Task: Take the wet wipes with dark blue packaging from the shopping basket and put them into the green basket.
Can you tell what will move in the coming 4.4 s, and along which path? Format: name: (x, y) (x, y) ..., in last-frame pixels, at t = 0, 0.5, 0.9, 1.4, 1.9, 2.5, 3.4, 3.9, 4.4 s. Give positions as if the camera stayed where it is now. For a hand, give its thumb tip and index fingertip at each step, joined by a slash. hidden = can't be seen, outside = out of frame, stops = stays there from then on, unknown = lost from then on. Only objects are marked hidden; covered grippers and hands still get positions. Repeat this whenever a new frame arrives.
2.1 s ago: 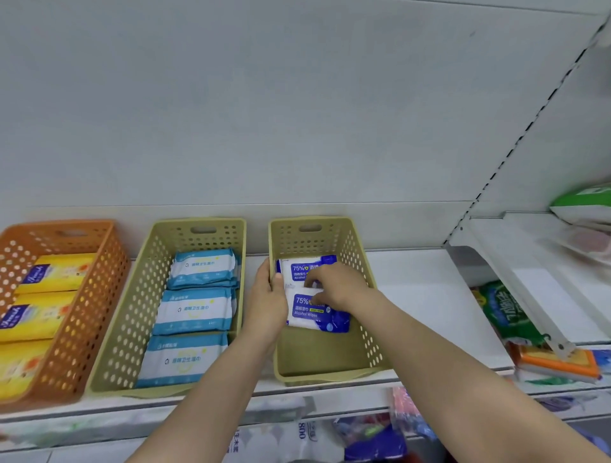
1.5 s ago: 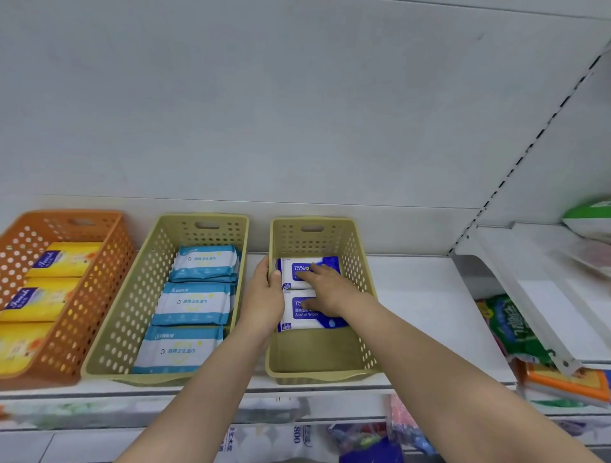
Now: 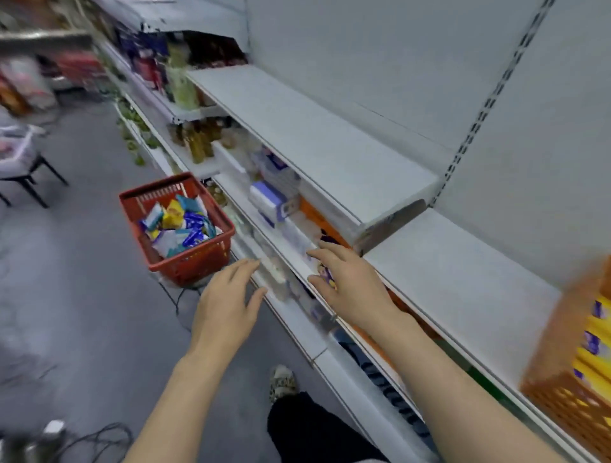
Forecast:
yellow wet wipes pack: hidden (201, 248) (201, 248) (191, 248) (181, 229) (149, 216) (158, 153) (270, 160) (474, 204)
yellow wet wipes pack: hidden hidden hidden hidden (200, 238) (199, 241) (211, 161) (347, 168) outside
left hand: (262, 290)/(257, 263) (175, 211)/(169, 202) (167, 220)/(164, 217) (185, 234)/(183, 243) (180, 223)/(175, 229) (148, 216)/(144, 223) (161, 160)/(163, 161) (276, 166)/(274, 162) (466, 207)/(458, 196)
right hand: (312, 277)/(311, 252) (210, 189)/(209, 182) (195, 225)/(204, 224) (189, 244)/(207, 244) (194, 223)/(206, 226) (193, 244)/(209, 243) (207, 154)/(217, 160) (351, 154)/(388, 159) outside

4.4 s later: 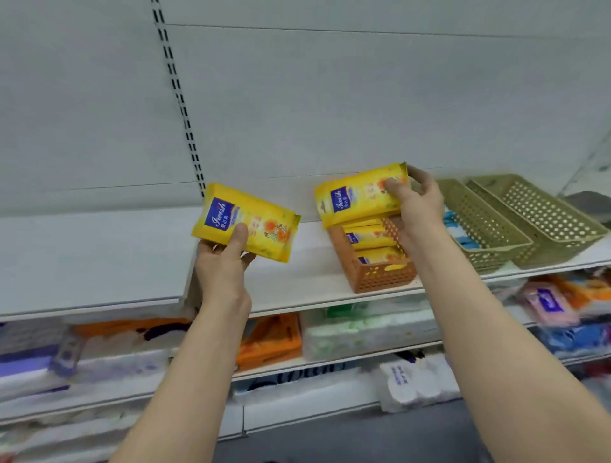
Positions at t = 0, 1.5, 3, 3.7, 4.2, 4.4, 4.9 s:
yellow wet wipes pack: (246, 222) (353, 182) (375, 227) stops
yellow wet wipes pack: (363, 194) (368, 208) stops
left hand: (242, 226)/(230, 221) (346, 190)/(331, 191) (288, 207)/(273, 193) outside outside outside outside
right hand: (383, 183)/(401, 168) (361, 184)/(355, 176) (324, 190)/(318, 178) (22, 447)/(10, 416) outside outside outside

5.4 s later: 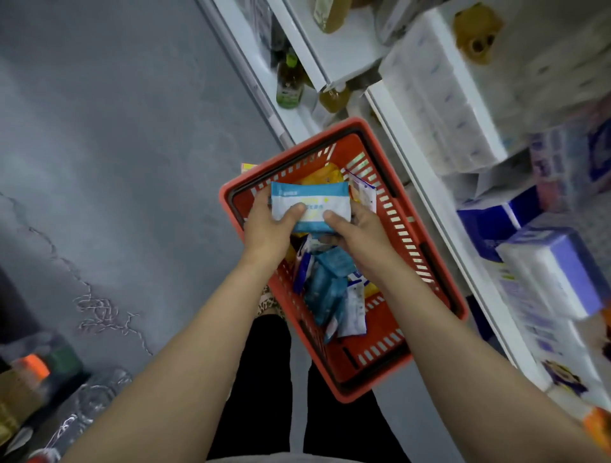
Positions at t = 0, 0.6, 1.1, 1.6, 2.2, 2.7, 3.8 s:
light blue wet wipes pack: (310, 206) (217, 209) (294, 205) outside outside outside outside
light blue wet wipes pack: (313, 198) (280, 214) (371, 224) outside outside outside outside
left hand: (300, 203)/(280, 187) (205, 215)/(178, 201) (294, 224)/(267, 195) outside outside outside outside
right hand: (326, 211)/(324, 203) (280, 209)/(284, 200) (365, 243)/(380, 223) outside outside outside outside

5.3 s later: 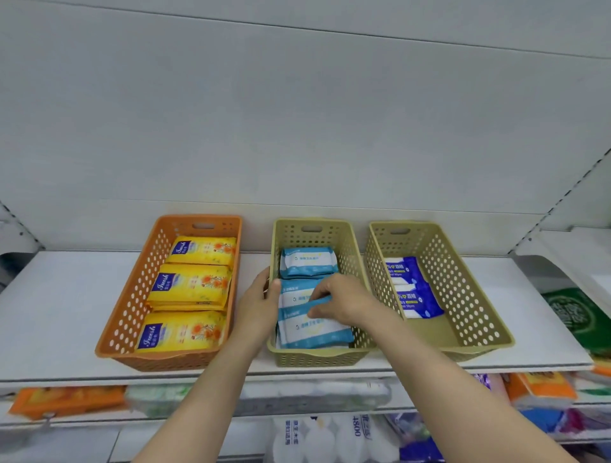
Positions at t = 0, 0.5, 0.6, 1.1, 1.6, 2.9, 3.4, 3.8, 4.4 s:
left hand: (276, 278)/(281, 265) (274, 279)/(279, 267) (273, 279)/(278, 267) (277, 277)/(275, 267) (137, 250)/(119, 219) outside outside outside outside
right hand: (306, 313)/(310, 302) (300, 317)/(299, 283) (299, 317)/(301, 281) (300, 312)/(306, 286) (214, 219)/(210, 193) outside outside outside outside

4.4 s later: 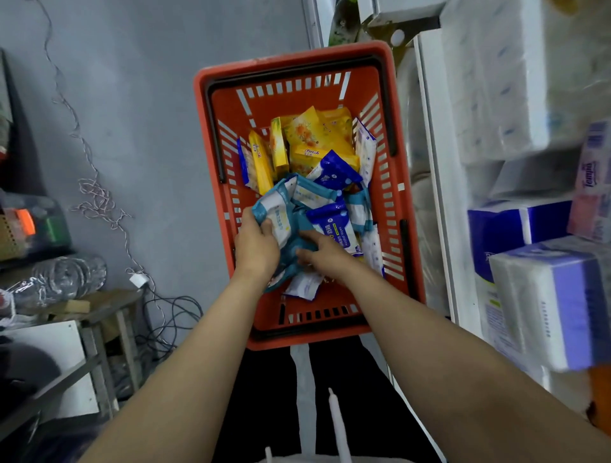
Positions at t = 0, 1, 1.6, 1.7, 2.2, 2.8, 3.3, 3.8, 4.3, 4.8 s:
light blue wet wipes pack: (274, 216) (342, 250) hidden hidden hidden hidden hidden hidden outside outside
light blue wet wipes pack: (302, 242) (463, 307) hidden hidden hidden hidden outside outside outside outside
left hand: (265, 217)/(267, 209) (343, 243)/(344, 218) unknown
right hand: (295, 251)/(299, 232) (459, 327)/(496, 309) unknown

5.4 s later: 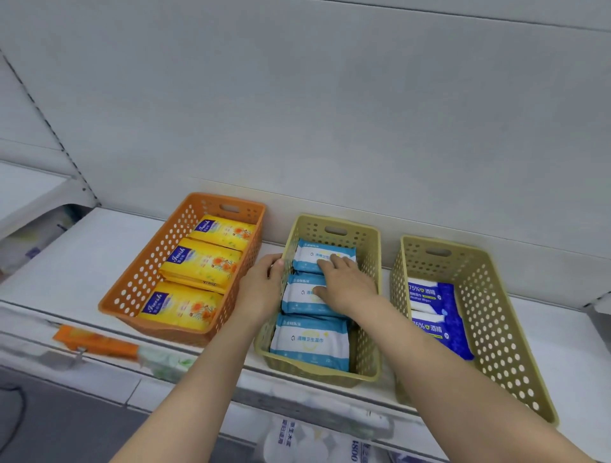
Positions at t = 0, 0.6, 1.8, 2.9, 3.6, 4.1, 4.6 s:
left hand: (278, 258)/(286, 255) (150, 213)/(149, 194) outside outside outside outside outside
right hand: (313, 284)/(320, 257) (236, 216)/(250, 200) outside outside outside outside outside

